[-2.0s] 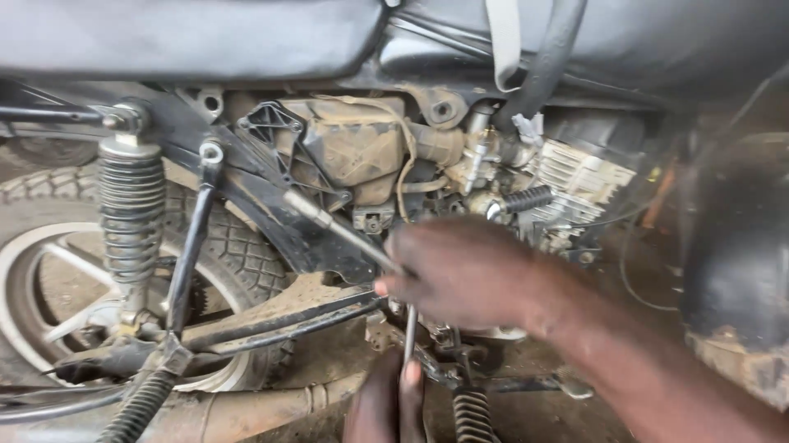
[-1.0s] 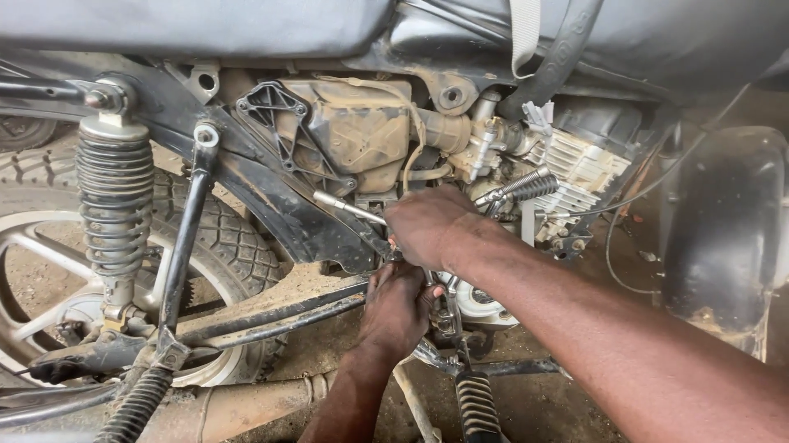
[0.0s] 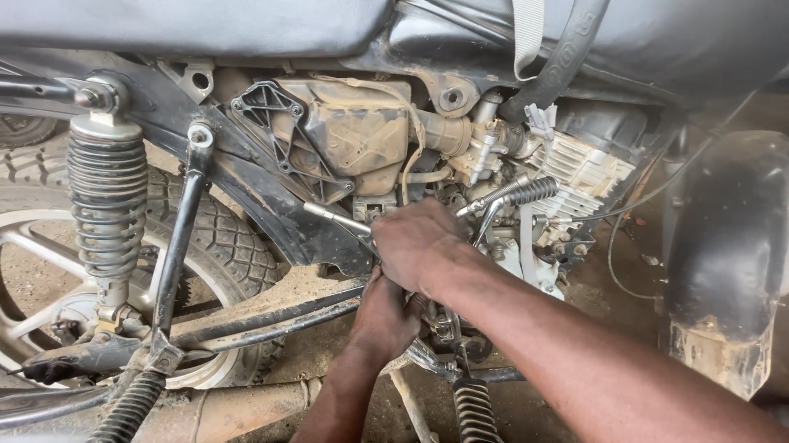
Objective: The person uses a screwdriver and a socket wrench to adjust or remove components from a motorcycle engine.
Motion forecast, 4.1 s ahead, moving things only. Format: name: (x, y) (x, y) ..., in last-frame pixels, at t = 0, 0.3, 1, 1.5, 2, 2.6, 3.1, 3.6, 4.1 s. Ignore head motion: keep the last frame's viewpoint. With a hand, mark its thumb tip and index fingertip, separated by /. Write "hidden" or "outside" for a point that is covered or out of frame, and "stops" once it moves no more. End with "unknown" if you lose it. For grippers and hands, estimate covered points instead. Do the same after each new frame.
left hand: (428, 299)/(424, 286) (346, 243)/(338, 215) (293, 213)/(314, 220) (307, 249)/(339, 257) (412, 313)/(425, 298) (413, 292)/(425, 281) (425, 287)/(435, 284) (418, 293)/(429, 280) (424, 290)/(427, 289)
right hand: (387, 257)/(398, 267) (389, 231)/(399, 259) (390, 247)/(419, 256) (388, 269)/(420, 257) (409, 236)/(382, 228) (412, 251)/(404, 257) (409, 252)/(411, 259) (402, 267)/(408, 262) (400, 256)/(398, 254)

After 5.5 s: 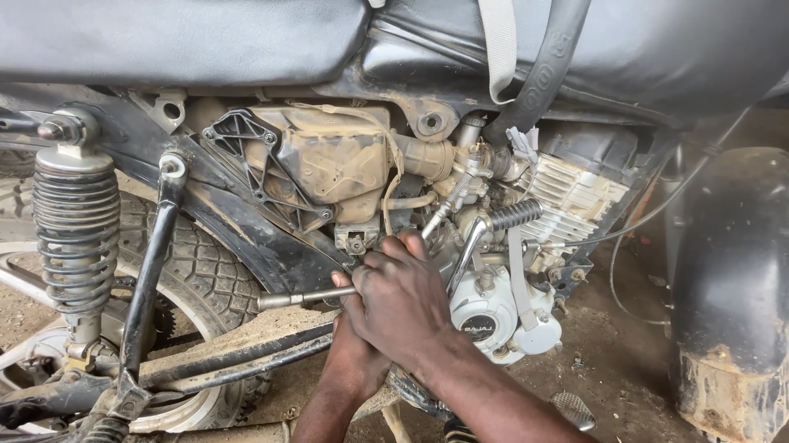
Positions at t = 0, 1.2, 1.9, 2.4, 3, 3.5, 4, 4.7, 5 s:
Y-shaped socket wrench: (385, 283) (380, 287) (378, 291) (393, 278) (397, 284) (394, 268) (387, 282) (393, 294) (403, 291)
left hand: (376, 334)/(380, 336) (352, 365)/(356, 366) (403, 332)/(409, 331) (397, 350)/(415, 329) (400, 345)/(409, 339) (405, 324)/(419, 316) (386, 360)/(396, 346) (404, 345)/(405, 318) (398, 352)/(421, 321)
right hand: (338, 281)/(367, 292) (335, 275)/(358, 294) (342, 318)/(359, 306) (390, 308)/(392, 314) (390, 297)/(385, 309) (363, 266)/(401, 279) (395, 327)/(399, 313) (387, 324)/(377, 323) (387, 311)/(397, 317)

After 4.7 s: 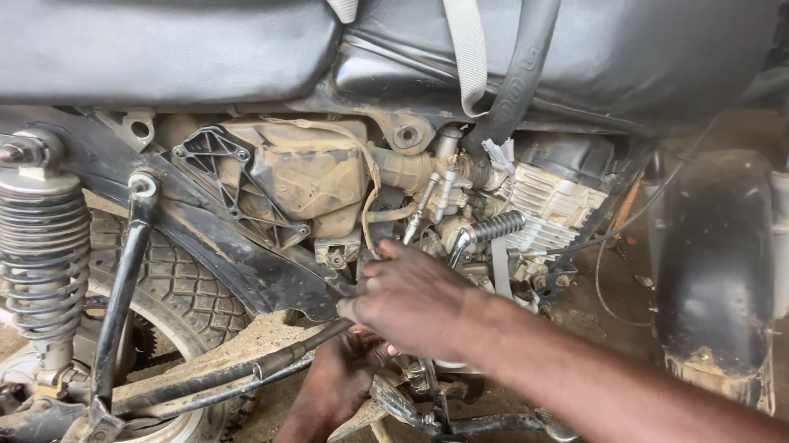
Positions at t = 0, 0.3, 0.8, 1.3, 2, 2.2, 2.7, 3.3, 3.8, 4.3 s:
left hand: (393, 352)/(393, 325) (386, 359)/(409, 328) (388, 356)/(404, 357) (398, 350)/(410, 344) (381, 371)/(399, 368) (394, 356)/(405, 361) (393, 360)/(402, 354) (396, 372)/(405, 375) (413, 352)/(413, 364) (414, 348)/(420, 367)
right hand: (374, 332)/(364, 332) (374, 319)/(383, 325) (374, 344)/(383, 312) (371, 328)/(367, 331) (374, 332)/(376, 320) (381, 324)/(370, 330) (377, 340)/(379, 329) (374, 352)/(388, 334) (385, 310)/(394, 331) (385, 302)/(384, 311)

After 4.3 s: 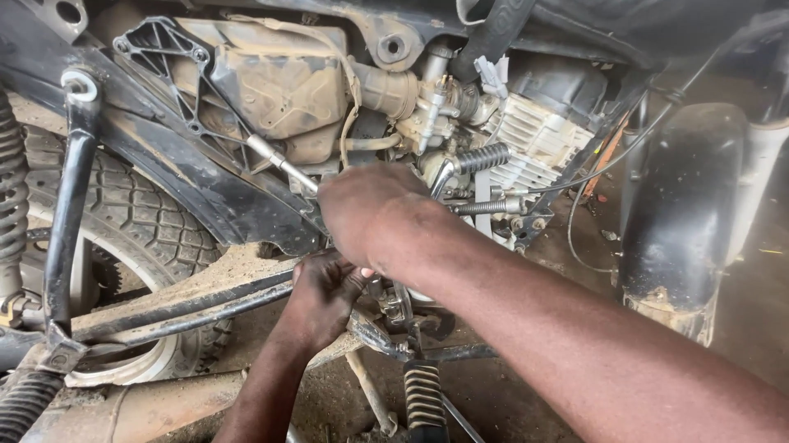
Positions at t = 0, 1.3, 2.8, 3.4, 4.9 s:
left hand: (384, 274)/(390, 292) (369, 279)/(380, 285) (373, 279)/(376, 287) (368, 280)/(381, 266) (370, 285)/(364, 288)
right hand: (357, 224)/(355, 234) (343, 253)/(342, 246) (355, 241)/(359, 239) (364, 238)/(362, 244) (344, 238)/(349, 236)

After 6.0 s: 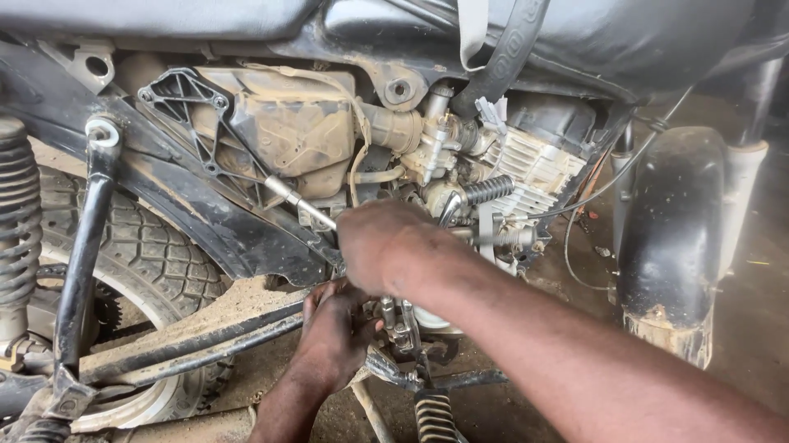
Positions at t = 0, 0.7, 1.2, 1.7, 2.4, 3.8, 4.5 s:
Y-shaped socket wrench: (380, 246) (388, 233) (401, 235) (443, 255) (415, 295) (423, 289) (411, 298)
kick-start lever with ribbed rubber grip: (487, 190) (487, 190) (487, 190) (487, 190) (505, 290) (517, 263) (511, 277)
left hand: (377, 330)/(380, 295) (386, 332)/(390, 328) (386, 331)/(397, 324) (388, 328)/(395, 328) (369, 330)/(386, 308) (383, 344)/(381, 338) (382, 341)/(370, 339)
right hand: (369, 271)/(363, 272) (398, 260)/(377, 270) (388, 267)/(381, 265) (453, 266)/(444, 295) (395, 342)/(414, 336) (407, 293)/(416, 313) (389, 313)/(409, 327)

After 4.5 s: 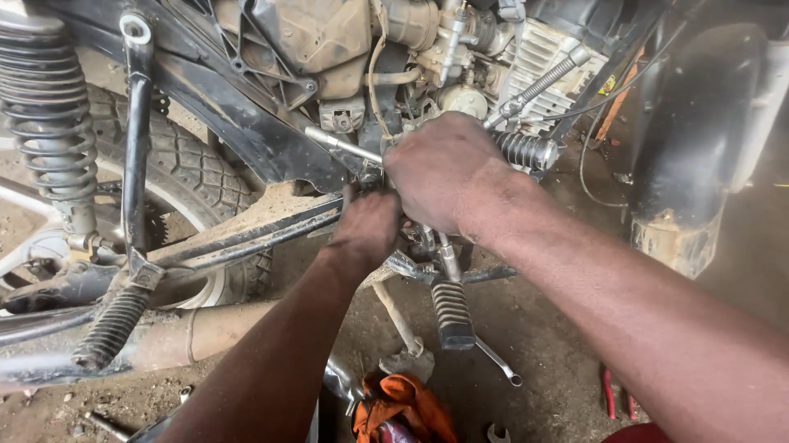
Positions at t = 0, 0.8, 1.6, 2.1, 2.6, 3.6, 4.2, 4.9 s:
Y-shaped socket wrench: (432, 172) (427, 172) (428, 174) (429, 169) (417, 170) (421, 178) (403, 127) (408, 141)
kick-start lever with ribbed rubber grip: (523, 151) (523, 155) (521, 158) (531, 162) (519, 150) (516, 162) (496, 166) (475, 170)
left hand: (404, 229)/(393, 229) (398, 232)/(408, 222) (399, 228)/(396, 228) (404, 210)/(400, 221) (396, 227)/(394, 230) (404, 229)/(403, 225) (396, 227)/(396, 230) (408, 224)/(411, 217)
right hand: (412, 185)/(430, 200) (409, 192)/(426, 204) (414, 203)/(432, 207) (418, 179)/(416, 194) (411, 201)/(421, 226) (406, 196)/(418, 205) (373, 140)/(396, 143) (388, 150)/(411, 156)

